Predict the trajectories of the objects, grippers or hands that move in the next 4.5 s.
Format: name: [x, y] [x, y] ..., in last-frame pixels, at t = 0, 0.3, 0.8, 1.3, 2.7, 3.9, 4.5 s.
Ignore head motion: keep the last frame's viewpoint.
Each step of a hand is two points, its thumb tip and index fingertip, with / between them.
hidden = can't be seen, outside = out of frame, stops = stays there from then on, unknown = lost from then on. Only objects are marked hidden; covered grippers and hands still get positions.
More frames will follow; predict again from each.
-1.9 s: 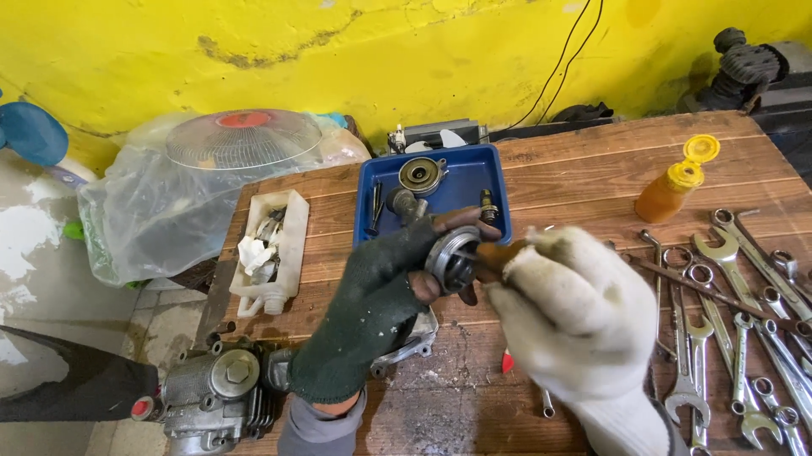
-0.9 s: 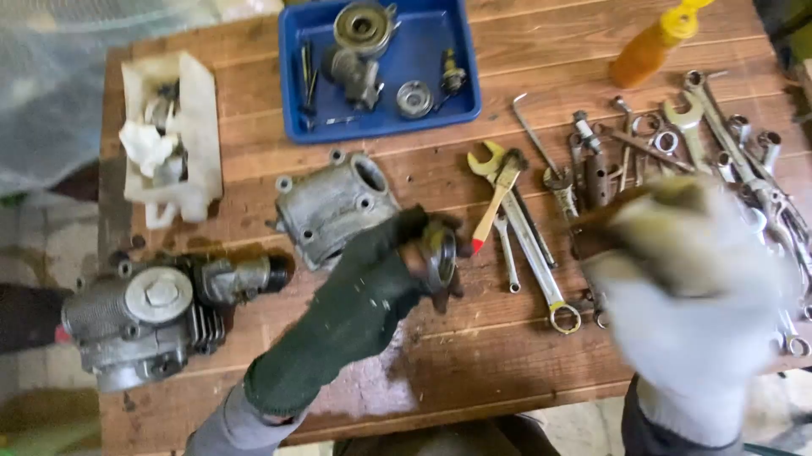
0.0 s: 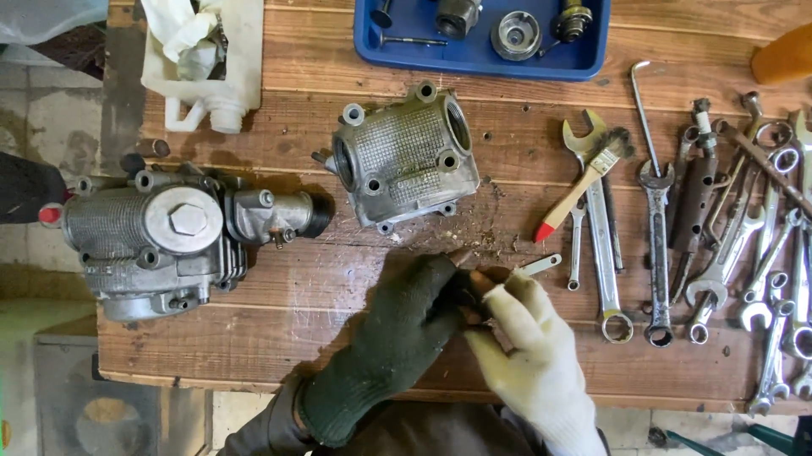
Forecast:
round threaded metal cap: [464, 291] [461, 287] [525, 285] [570, 295] [501, 240] stops
grey textured cylinder head cover: [406, 158] [406, 158] [406, 158] [448, 168] [463, 226] stops
left hand: [459, 302]/[467, 250] [466, 301]/[467, 249] [477, 242]/[452, 156] [456, 220]/[473, 118] [462, 253]/[503, 195] [466, 258]/[502, 193] [475, 259]/[505, 195]
right hand: [477, 329]/[479, 284] [472, 327]/[474, 282] [517, 319]/[539, 246] [595, 330]/[569, 265] [493, 271]/[516, 221] [486, 286]/[516, 218] [479, 275]/[521, 213]

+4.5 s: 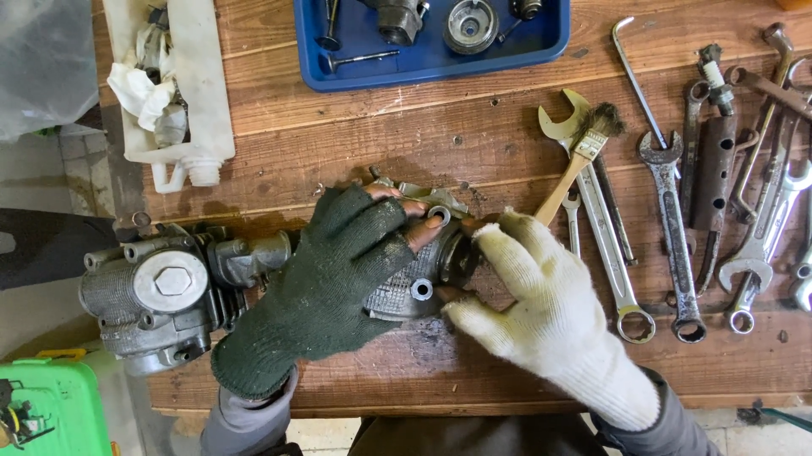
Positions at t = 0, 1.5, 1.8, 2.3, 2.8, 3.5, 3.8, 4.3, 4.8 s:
right hand: [447, 299]/[477, 230] [458, 301]/[479, 234] [465, 305]/[482, 231] [453, 303]/[475, 233] [449, 303]/[480, 230] [449, 306]/[480, 230] [441, 305]/[483, 229] [454, 311]/[483, 233] [452, 309]/[477, 239]

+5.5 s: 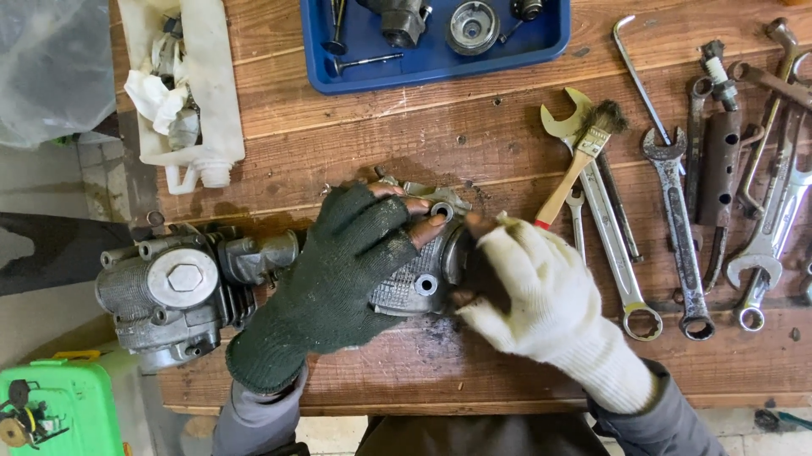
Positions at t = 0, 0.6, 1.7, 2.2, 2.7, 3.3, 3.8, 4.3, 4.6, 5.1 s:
left hand: [426, 295]/[442, 222] [428, 292]/[442, 224] [425, 292]/[452, 246] [425, 292]/[452, 244] [421, 293]/[450, 244] [419, 299]/[447, 243] stops
right hand: [460, 307]/[487, 231] [450, 296]/[485, 230] [449, 297]/[473, 224] [451, 295]/[482, 236] [453, 295]/[476, 225] [452, 294]/[472, 219] [454, 292]/[475, 222] [462, 291]/[470, 220] stops

